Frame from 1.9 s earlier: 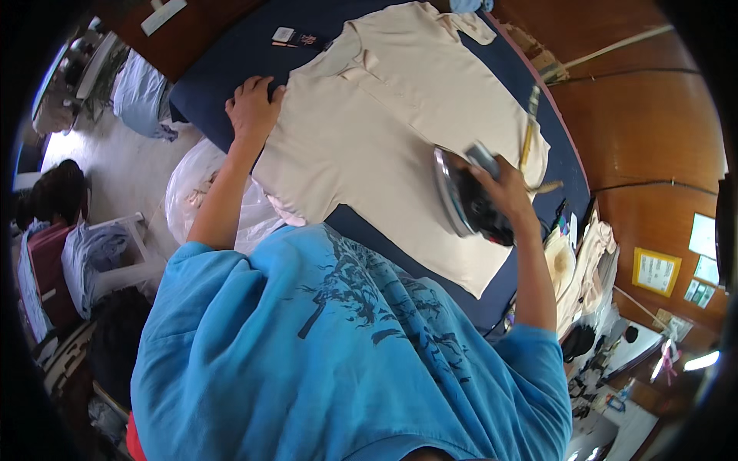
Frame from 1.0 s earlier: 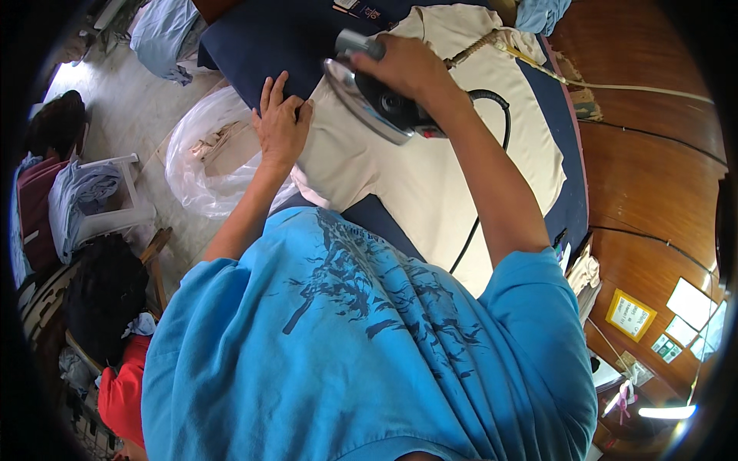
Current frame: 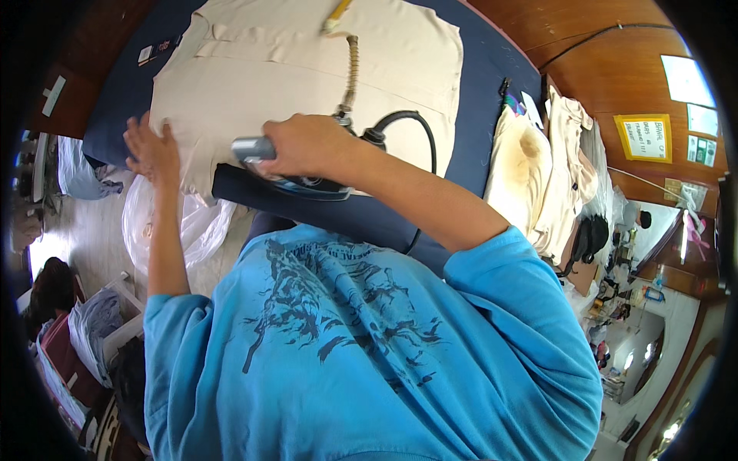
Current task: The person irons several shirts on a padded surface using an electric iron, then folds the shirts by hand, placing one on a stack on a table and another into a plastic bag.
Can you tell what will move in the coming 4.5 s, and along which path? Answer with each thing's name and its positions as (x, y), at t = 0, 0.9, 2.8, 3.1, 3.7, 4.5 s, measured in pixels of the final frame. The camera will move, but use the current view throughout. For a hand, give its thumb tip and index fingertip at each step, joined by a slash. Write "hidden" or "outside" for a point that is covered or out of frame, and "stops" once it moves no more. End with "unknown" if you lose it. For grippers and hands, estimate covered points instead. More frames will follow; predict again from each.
electric steam iron: (306, 175) (440, 52) (345, 18) (246, 17) (254, 9) (214, 31)
cream buttoned shirt: (311, 86) (311, 86) (311, 86) (311, 86) (284, 84) (286, 92)
left hand: (166, 121)/(148, 113) (239, 180)/(226, 145) (166, 81)/(157, 79) (171, 82)/(165, 86) (315, 80)/(315, 73) (320, 73)/(318, 71)
right hand: (265, 170)/(279, 144) (430, 14)/(445, 20) outside (218, 10)/(229, 0) (229, 3)/outside (201, 30)/(191, 24)

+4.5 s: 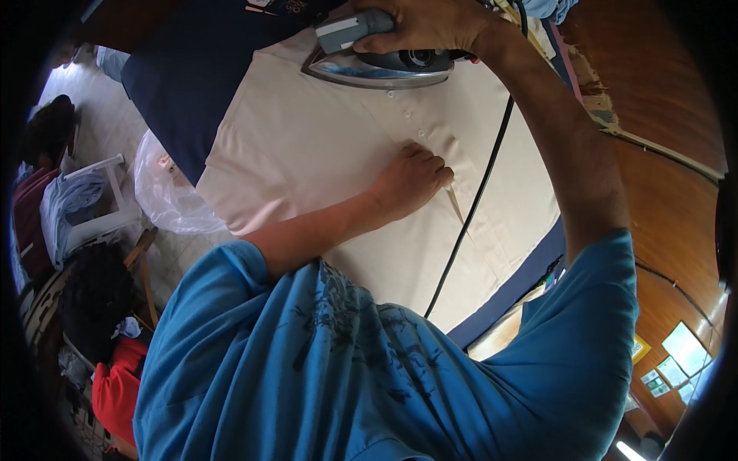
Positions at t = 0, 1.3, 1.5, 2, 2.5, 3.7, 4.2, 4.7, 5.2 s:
electric steam iron: (383, 60) (359, 80) (357, 68) (365, 59) (466, 196) (364, 162) (353, 157) (347, 145) (485, 191)
cream buttoned shirt: (392, 150) (391, 165) (390, 157) (385, 170) (400, 157) stops
left hand: (442, 184)/(441, 177) (257, 61)/(245, 62) (256, 61)/(246, 61) (254, 61)/(244, 56) (381, 59)/(400, 37) (292, 49)/(307, 23) (290, 49)/(307, 22) (289, 48)/(306, 21) (267, 36)/(276, 14)
right hand: (369, 48)/(358, 13) (354, 71)/(338, 38) (350, 63)/(333, 33) (339, 48)/(347, 13) (479, 148)/(496, 153) (355, 91)/(395, 106) (337, 106)/(381, 104) (330, 93)/(372, 91) (492, 158)/(513, 153)

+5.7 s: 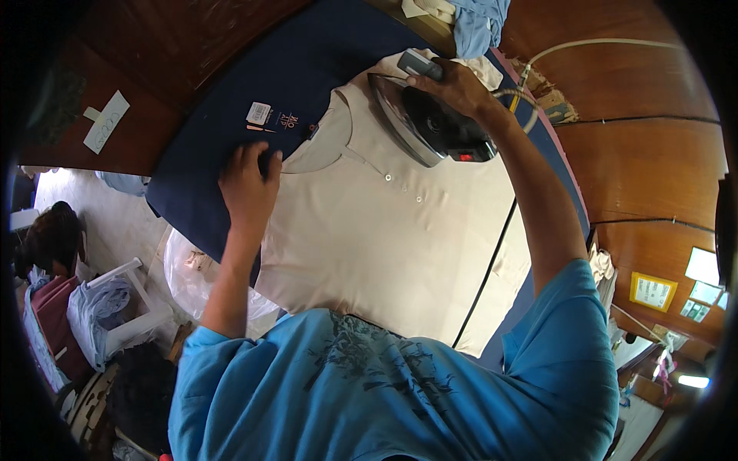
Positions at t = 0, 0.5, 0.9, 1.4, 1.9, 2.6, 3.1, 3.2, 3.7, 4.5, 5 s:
electric steam iron: (429, 121) (450, 138) (422, 111) (500, 154) (550, 249) (557, 299) (557, 308) stops
cream buttoned shirt: (398, 219) (398, 219) (398, 219) (398, 219) (398, 219) (398, 219) (406, 217) (410, 222) (444, 226) (560, 412) (539, 405)
left hand: (279, 155)/(268, 149) (376, 58)/(368, 55) (365, 35)/(367, 35) (367, 87)/(374, 64) (356, 78)/(368, 55) (329, 290)/(326, 268) (326, 318)/(323, 298) (346, 315)/(348, 297) (289, 320)/(289, 289) (651, 356)/(661, 352) (624, 388)/(625, 383)
right hand: (406, 81)/(425, 69) (436, 98)/(448, 89) (400, 63)/(413, 61) (497, 110)/(508, 113) (562, 221)/(569, 211) (571, 282)/(587, 277) (533, 194)/(537, 191) (522, 161)/(527, 152) (562, 145)/(555, 132) outside outside

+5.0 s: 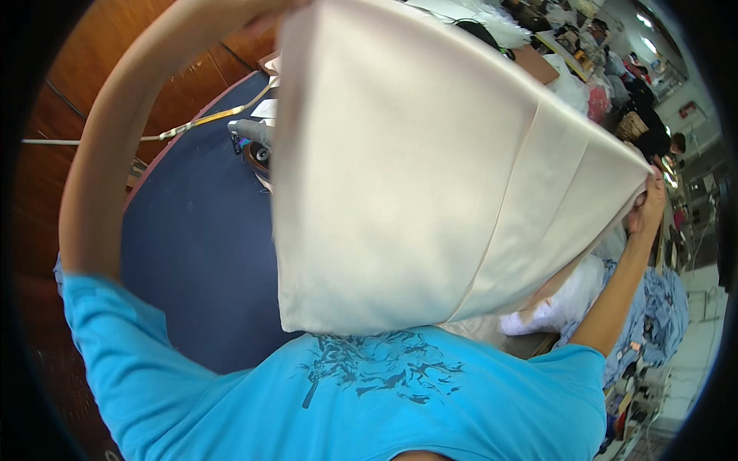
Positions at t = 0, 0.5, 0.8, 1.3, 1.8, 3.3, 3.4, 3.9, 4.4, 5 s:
cream buttoned shirt: (432, 184) (530, 43) (374, 93) (378, 100) (382, 86) (382, 86) (382, 86) (372, 71) (361, 76) (367, 72)
stack of cream shirts: (299, 67) (299, 67) (299, 67) (299, 67) (299, 67) (299, 67) (299, 67) (377, 95) (375, 108) (389, 112)
right hand: (654, 175)/(653, 167) (600, 99)/(603, 88) (409, 152)/(403, 138) (399, 168)/(388, 139) (399, 152)/(383, 142) (387, 166)/(386, 151) (389, 164)/(388, 151) (408, 114)/(413, 104) (406, 120)/(406, 115) (409, 97)/(405, 87)

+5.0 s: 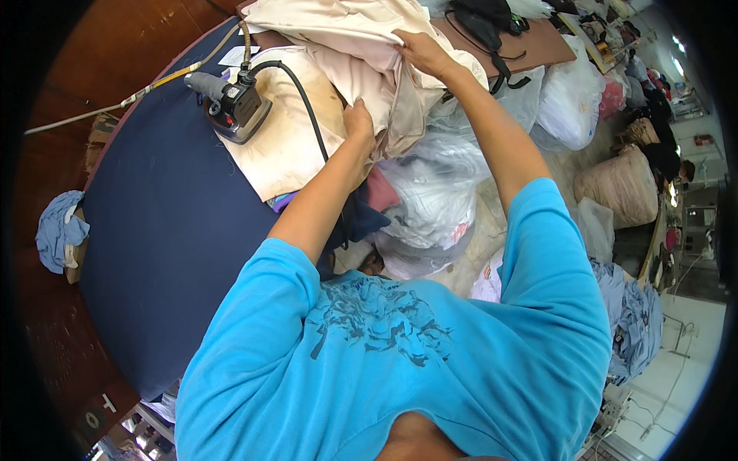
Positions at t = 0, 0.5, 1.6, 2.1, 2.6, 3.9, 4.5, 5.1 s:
cream buttoned shirt: (346, 17) (366, 26) outside hidden hidden hidden hidden hidden
stack of cream shirts: (369, 63) (381, 72) (381, 31) outside (610, 304) (561, 429) (550, 395) (179, 337)
left hand: (360, 98)/(363, 104) (349, 91)/(366, 94) (323, 11)/(315, 20) outside (551, 256)/(557, 217) (499, 373)/(510, 374) (427, 374)/(438, 372) (124, 416)/(107, 401)
right hand: (393, 48)/(389, 37) (391, 65)/(373, 62) (438, 31)/(434, 21) unknown

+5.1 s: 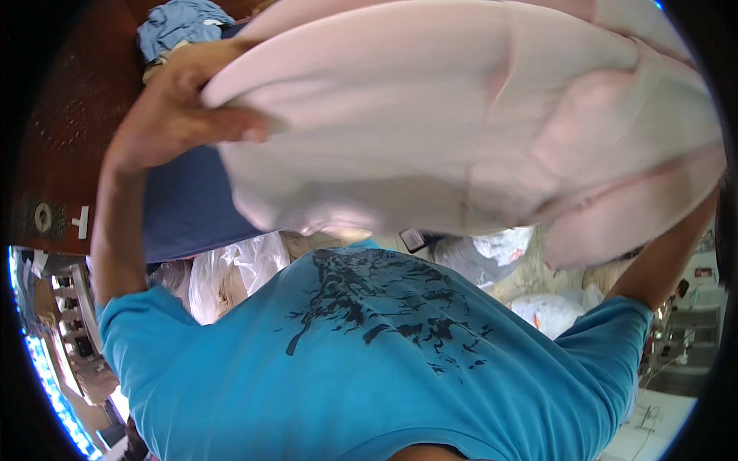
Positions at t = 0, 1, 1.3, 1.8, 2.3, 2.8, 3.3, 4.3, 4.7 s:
cream buttoned shirt: hidden hidden (282, 96) (299, 71) (271, 103) (271, 103) (261, 66) hidden hidden
stack of cream shirts: (461, 127) (270, 22) (285, 118) (291, 87) (276, 122) (276, 122) (265, 82) (257, 29) (264, 85)
left hand: (252, 137)/(273, 83) (118, 70)/(125, 61) (201, 142)/(205, 136) (189, 82)/(198, 74) (211, 164)/(207, 157) (192, 169)/(189, 158) (172, 133)/(176, 121) (129, 147)/(125, 134) (103, 196)/(101, 177)

